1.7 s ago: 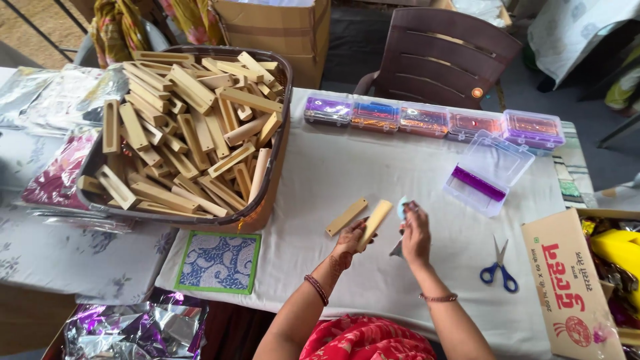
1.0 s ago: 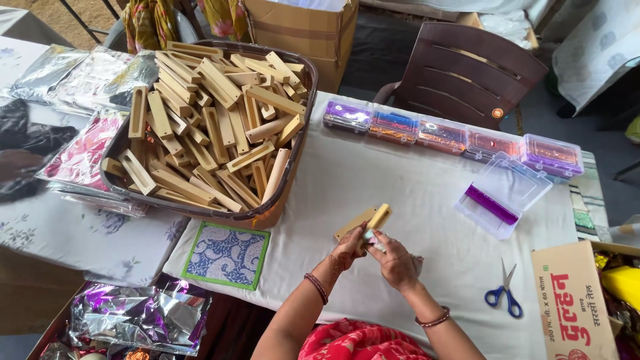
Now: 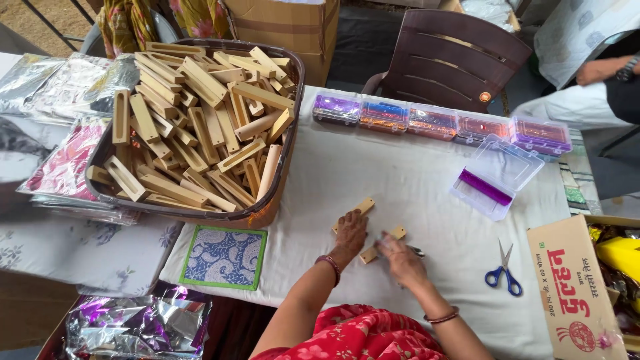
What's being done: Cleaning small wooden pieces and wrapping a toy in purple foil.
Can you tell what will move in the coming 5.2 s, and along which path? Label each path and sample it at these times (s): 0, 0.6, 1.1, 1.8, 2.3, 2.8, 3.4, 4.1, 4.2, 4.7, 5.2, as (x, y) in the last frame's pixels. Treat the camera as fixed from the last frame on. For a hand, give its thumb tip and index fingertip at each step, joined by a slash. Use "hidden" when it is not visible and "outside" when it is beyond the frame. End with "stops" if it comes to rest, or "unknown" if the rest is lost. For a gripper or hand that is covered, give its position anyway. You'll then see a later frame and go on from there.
small slotted wooden block: (383, 245) (383, 245) (383, 245) (383, 245) (383, 245) (383, 245) (383, 245) (380, 244) (391, 243) (373, 227) (376, 224)
small slotted wooden block: (353, 215) (377, 220) (381, 218) (376, 218) (392, 229) (386, 243) (383, 226) (369, 234) (369, 234) (370, 224) (386, 228)
light blue cloth: (392, 246) (390, 216) (404, 210) (394, 216) (410, 229) (405, 226) (421, 228) (406, 225) (422, 221) (420, 244) (395, 248)
left hand: (364, 233)/(363, 221) (365, 219)/(376, 220) (380, 215)/(383, 217) (372, 215)/(376, 213) (385, 235)/(388, 234) (383, 224)/(394, 236) (386, 237)/(380, 226) (375, 223)/(387, 225) (382, 229)/(391, 230) (366, 241)/(368, 220) (379, 229)/(379, 221)
right hand: (396, 253)/(378, 239) (395, 225)/(388, 213) (402, 218)/(397, 208) (406, 226)/(397, 212) (419, 215)/(421, 204) (407, 224)/(412, 209) (428, 224)/(427, 208) (381, 245)/(394, 226) (406, 226)/(418, 211) (428, 232)/(431, 225) (389, 234)/(393, 227)

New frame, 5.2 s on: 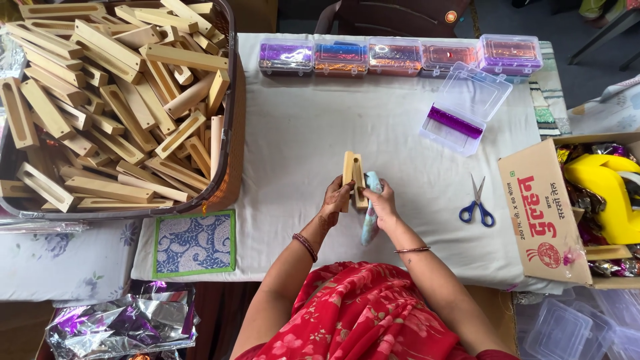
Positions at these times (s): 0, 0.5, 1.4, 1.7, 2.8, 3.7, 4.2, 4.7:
small slotted wooden block: (347, 181) (342, 177) (358, 184) (357, 181) (364, 187) (359, 191) (368, 189) (362, 189)
small slotted wooden block: (359, 182) (348, 173) (357, 179) (356, 177) (363, 180) (358, 186) (367, 184) (361, 183)
light blue cloth: (371, 200) (371, 198) (385, 170) (373, 174) (339, 185) (369, 201) (346, 185) (400, 170)
left hand: (353, 183)/(352, 175) (343, 171)/(333, 157) (342, 197)/(338, 180) (346, 195)/(339, 178) (338, 197)/(334, 181) stops
right hand: (363, 188)/(366, 179) (361, 200)/(367, 181) (376, 190)/(374, 164) (377, 163)/(385, 158) (351, 197)/(336, 178) (383, 192)/(365, 177) (351, 193)/(348, 169) (404, 169)/(411, 152)

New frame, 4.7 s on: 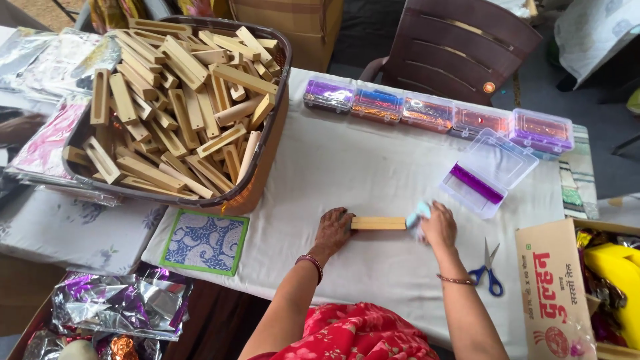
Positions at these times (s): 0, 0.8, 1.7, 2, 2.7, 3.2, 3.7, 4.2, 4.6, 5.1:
small slotted wooden block: (378, 226) (379, 220) (369, 218) (363, 220) (377, 217) (387, 215) (377, 220) (376, 221) (380, 220) (373, 220)
small slotted wooden block: (378, 220) (379, 213) (367, 213) (362, 216) (374, 212) (380, 203) (376, 215) (375, 216) (380, 214) (372, 215)
light blue cloth: (419, 216) (399, 215) (392, 199) (383, 211) (361, 214) (373, 200) (404, 207) (399, 207) (367, 212) (384, 199)
left hand: (356, 231)/(352, 215) (366, 222)/(364, 200) (350, 214)/(355, 218) (348, 215)/(354, 220) (350, 214)/(355, 220) (369, 225)/(359, 217) (359, 229)/(359, 213) stops
right hand: (423, 215)/(432, 201) (396, 229)/(402, 201) (392, 202)/(397, 189) (362, 226)/(355, 212) (352, 231)/(350, 210) (371, 213)/(373, 200) (406, 214)/(408, 200) (397, 216)/(403, 198) (356, 233)/(353, 211) (390, 211)/(386, 200)

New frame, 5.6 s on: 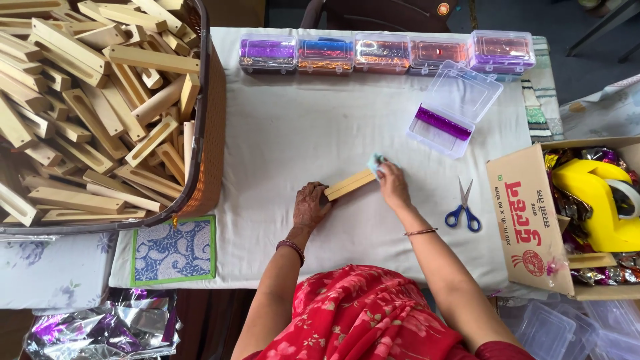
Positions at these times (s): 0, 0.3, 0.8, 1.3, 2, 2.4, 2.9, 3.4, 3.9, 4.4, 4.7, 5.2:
small slotted wooden block: (351, 185) (356, 185) (350, 181) (346, 184) (347, 190) (355, 171) (349, 178) (350, 177) (345, 181) (351, 177) (352, 179) (361, 172)
small slotted wooden block: (349, 180) (353, 179) (348, 176) (342, 180) (343, 186) (353, 167) (347, 172) (348, 172) (343, 176) (348, 171) (350, 174) (357, 168)
light blue cloth: (376, 165) (332, 186) (364, 168) (331, 190) (340, 185) (351, 170) (376, 156) (380, 162) (360, 165) (337, 176) (368, 163) (350, 171)
left hand: (332, 202)/(325, 187) (330, 205)/(323, 186) (349, 193)/(344, 168) (330, 183)/(339, 186) (331, 184)/(339, 189) (349, 186)/(341, 156) (333, 191)/(321, 165) (331, 192)/(323, 175) (327, 196)/(323, 178) (327, 196)/(321, 179) (342, 198)/(337, 171) (341, 177)/(351, 176)
right hand: (374, 174)/(372, 163) (332, 202)/(325, 186) (366, 180)/(366, 161) (336, 210)/(329, 191) (342, 202)/(337, 182) (356, 183)/(353, 170) (379, 164)/(375, 146) (388, 169)/(380, 160) (350, 190)/(344, 171) (333, 201)/(325, 180) (366, 174)/(364, 161) (347, 190)/(345, 171)

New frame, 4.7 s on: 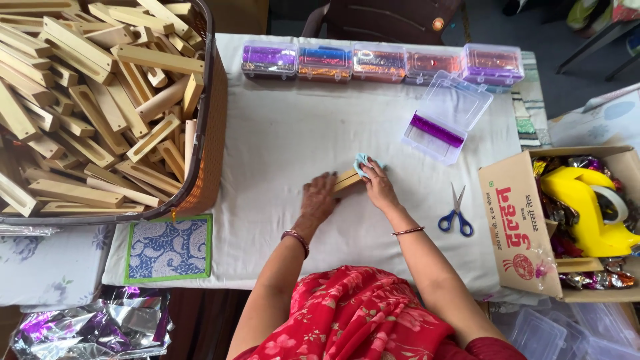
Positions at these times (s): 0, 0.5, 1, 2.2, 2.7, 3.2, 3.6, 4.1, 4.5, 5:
small slotted wooden block: (349, 181) (358, 174) (330, 177) (344, 185) (347, 196) (348, 202) (346, 179) (343, 197) (343, 174) (355, 186)
small slotted wooden block: (347, 176) (354, 170) (333, 174) (339, 183) (342, 193) (343, 199) (346, 174) (338, 193) (338, 173) (352, 183)
light blue cloth: (365, 165) (347, 172) (355, 179) (354, 153) (358, 159) (361, 164) (378, 173) (342, 170) (345, 172) (368, 188)
left hand: (340, 199)/(335, 173) (339, 178)/(348, 178) (316, 164)/(308, 163) (337, 171)/(346, 168) (343, 182)/(352, 180) (346, 192)/(354, 185) (317, 172)/(327, 168) (339, 180)/(346, 169) (332, 172)/(339, 166) (348, 196)/(355, 181)
right hand: (363, 176)/(361, 163) (344, 191)/(343, 171) (359, 179)/(356, 174) (358, 167)/(360, 149) (363, 158)/(362, 152) (358, 177)/(365, 157) (366, 172)/(372, 169) (334, 189)/(343, 158) (337, 203)/(331, 182) (376, 191)/(379, 177)

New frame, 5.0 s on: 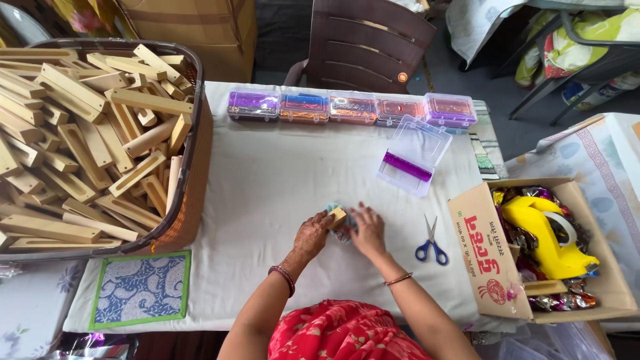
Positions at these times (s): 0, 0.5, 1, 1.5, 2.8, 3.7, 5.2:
small slotted wooden block: (332, 220) (314, 224) (335, 215) (339, 216) (333, 222) (333, 221) (340, 215)
small slotted wooden block: (329, 217) (315, 220) (330, 213) (332, 214) (331, 217) (332, 216) (338, 210)
light blue cloth: (344, 221) (335, 217) (322, 215) (324, 221) (336, 208) (358, 201) (366, 211)
left hand: (326, 230)/(332, 215) (315, 220)/(312, 208) (326, 217)/(331, 214) (329, 215)/(335, 214) (314, 235)/(308, 221) (315, 236)/(309, 219) (334, 224)/(331, 208)
right hand: (352, 224)/(355, 211) (335, 228)/(338, 213) (321, 229)/(321, 213) (337, 230)/(335, 214) (343, 226)/(329, 215) (360, 212)/(356, 196) (369, 211)/(369, 201)

